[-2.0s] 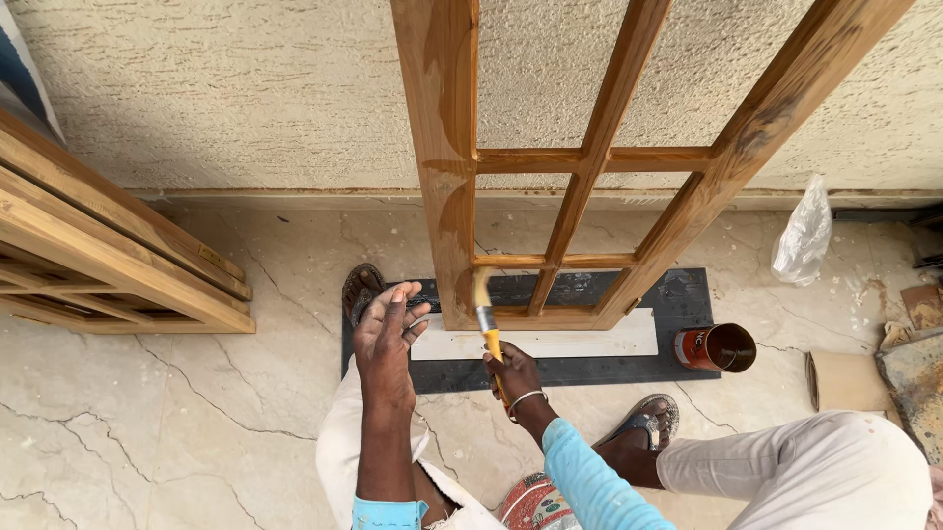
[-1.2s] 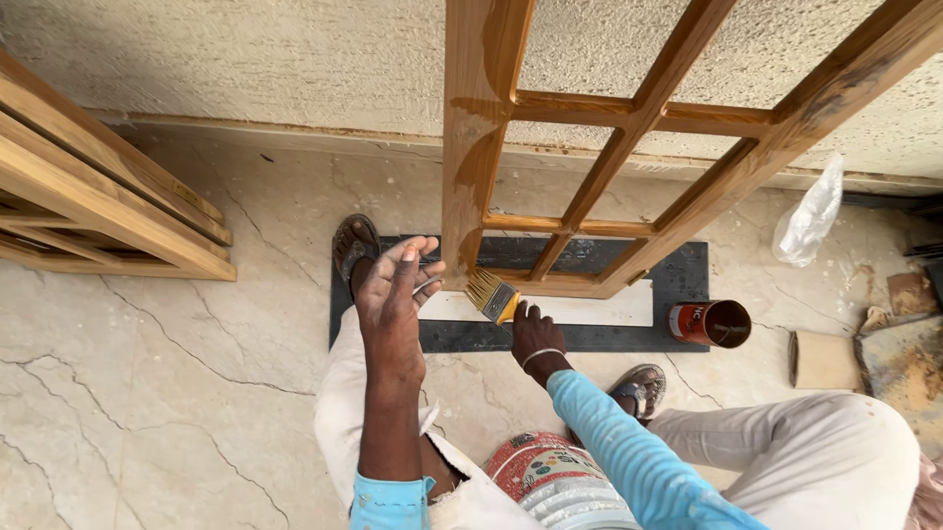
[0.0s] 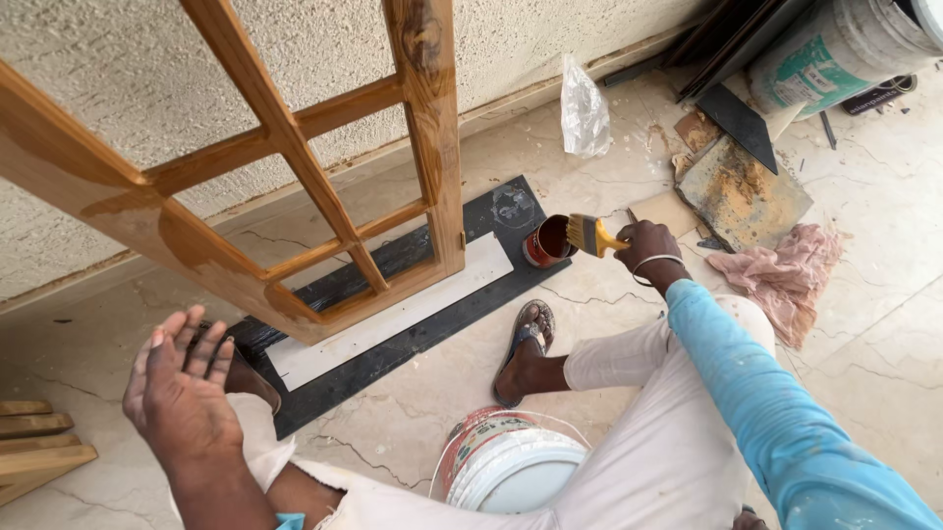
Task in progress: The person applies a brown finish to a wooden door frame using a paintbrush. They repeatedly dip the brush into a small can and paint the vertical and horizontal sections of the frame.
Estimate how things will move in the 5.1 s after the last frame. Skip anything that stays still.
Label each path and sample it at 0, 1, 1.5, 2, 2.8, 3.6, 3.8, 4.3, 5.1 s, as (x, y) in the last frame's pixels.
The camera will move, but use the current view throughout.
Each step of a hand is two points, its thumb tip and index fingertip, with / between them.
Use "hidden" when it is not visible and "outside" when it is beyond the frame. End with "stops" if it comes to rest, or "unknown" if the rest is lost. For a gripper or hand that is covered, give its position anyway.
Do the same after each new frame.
yellow-handled paintbrush with red tip: (601, 237) (569, 230) (584, 240) (719, 222) (430, 286) (415, 263) (424, 280) (410, 269) (420, 290)
left hand: (155, 339)/(176, 323) (136, 328)/(151, 324) (162, 336)/(166, 332) (112, 302)/(127, 298) (84, 304)/(93, 299) (90, 271)/(103, 266) (88, 270)/(100, 265) (96, 270)/(112, 262) (82, 245)/(102, 240)
right hand: (615, 253)/(617, 237) (593, 234)/(593, 224) (605, 248)/(606, 237) (739, 287)/(723, 243) (441, 300)/(445, 285) (433, 269)/(425, 254) (434, 276)/(428, 261) (430, 289)/(423, 272) (438, 299)/(433, 287)

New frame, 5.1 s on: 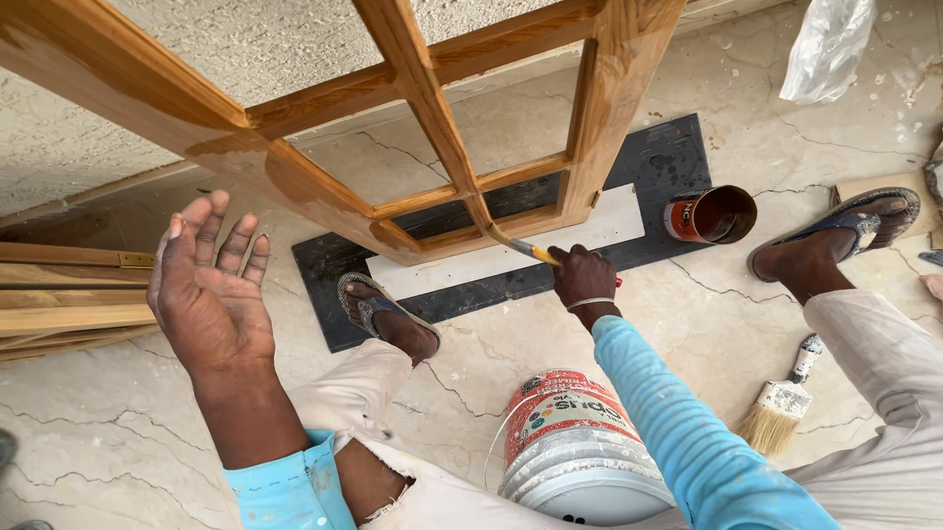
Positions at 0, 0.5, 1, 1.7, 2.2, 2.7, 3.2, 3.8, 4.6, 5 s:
yellow-handled paintbrush with red tip: (539, 253) (561, 245) (553, 238) (529, 237) (549, 218) (553, 247) (593, 289) (548, 255) (570, 238) (574, 243)
left hand: (172, 226)/(198, 207) (164, 236)/(191, 217) (164, 233)/(196, 212) (176, 223)/(199, 208) (181, 221)/(203, 209) (184, 215)/(206, 204) (150, 221)/(170, 207) (104, 222)/(111, 189) (107, 216)/(116, 188) (100, 222)/(109, 186)
right hand: (558, 269)/(556, 253) (571, 268)/(576, 247) (569, 248)/(564, 235) (551, 239)/(546, 231) (570, 243)/(564, 218) (580, 261)/(568, 241) (637, 304)/(647, 280) (551, 283)/(552, 260) (564, 264)/(565, 248) (568, 261)/(570, 249)

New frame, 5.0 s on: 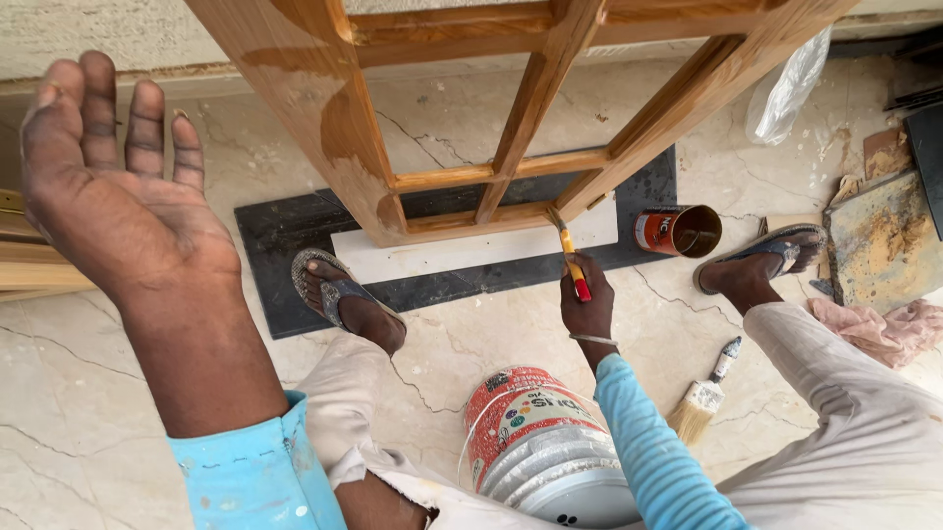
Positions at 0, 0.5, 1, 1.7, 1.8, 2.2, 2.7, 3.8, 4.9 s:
yellow-handled paintbrush with red tip: (567, 247) (559, 251) (550, 241) (559, 239) (547, 251) (555, 241) (530, 247) (543, 243) (568, 247)
left hand: (59, 108)/(58, 54) (43, 98)/(61, 39) (46, 100)/(59, 48) (62, 98)/(71, 42) (74, 95)/(74, 43) (88, 89)/(85, 44) (88, 83)/(97, 42) (64, 80)/(87, 44) (32, 96)/(65, 56)
right hand: (558, 264)/(562, 253) (555, 272)/(553, 258) (556, 269)/(553, 258) (542, 266)/(552, 253) (542, 265)/(553, 251) (549, 265)/(559, 254) (533, 263)/(542, 252) (536, 280)/(541, 256) (564, 262)/(569, 256)

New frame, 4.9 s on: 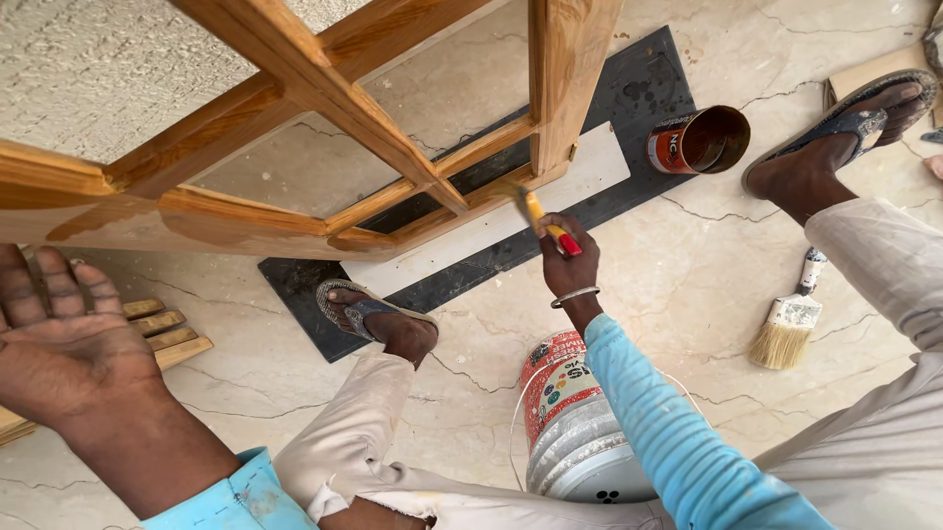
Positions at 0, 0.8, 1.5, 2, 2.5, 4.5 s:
yellow-handled paintbrush with red tip: (538, 218) (527, 257) (510, 254) (517, 250) (513, 243) (748, 118)
left hand: outside outside/(13, 278) unknown
right hand: (539, 234)/(542, 226) (552, 262)/(552, 268) (541, 263)/(542, 264) (554, 252)/(554, 250) (531, 259)/(533, 247) (789, 115)/(819, 105)

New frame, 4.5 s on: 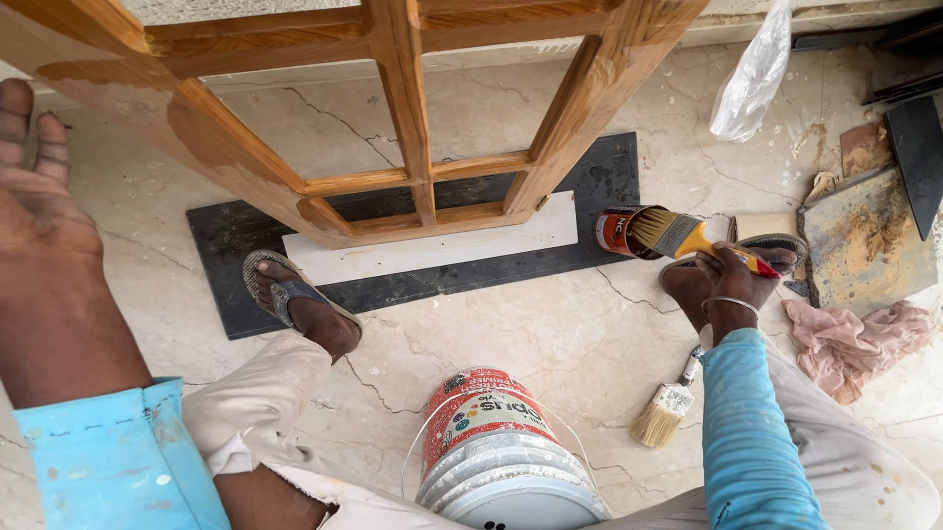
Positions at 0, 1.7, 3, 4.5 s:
yellow-handled paintbrush with red tip: (693, 238) (711, 322) (510, 231) (492, 238)
right hand: (723, 248)/(743, 249) (723, 334)/(731, 319) (517, 265)/(504, 252) (488, 273)/(483, 255)

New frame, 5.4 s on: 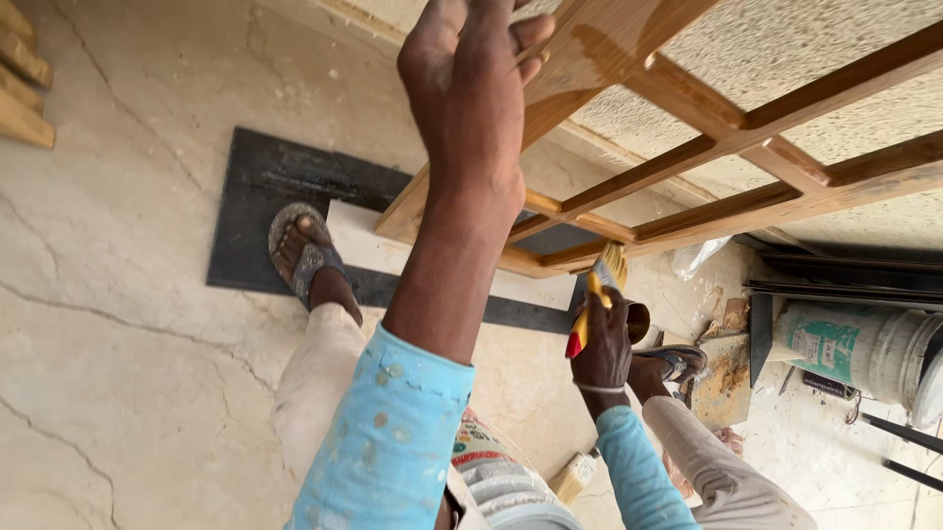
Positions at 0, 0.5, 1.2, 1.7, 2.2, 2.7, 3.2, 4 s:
yellow-handled paintbrush with red tip: (598, 290) (592, 300) (656, 370) (620, 474) (531, 318) (522, 286) (531, 303) (530, 304)
left hand: outside outside outside outside (345, 45)/(341, 42) (381, 51)/(371, 51) (395, 57)/(378, 48) (375, 58)/(357, 46)
right hand: (588, 324)/(595, 293) (576, 339)/(584, 303) (633, 388)/(651, 372) outside/(611, 494) (516, 342)/(533, 326) (499, 314)/(515, 304) (518, 334)/(537, 309) (506, 333)/(528, 320)

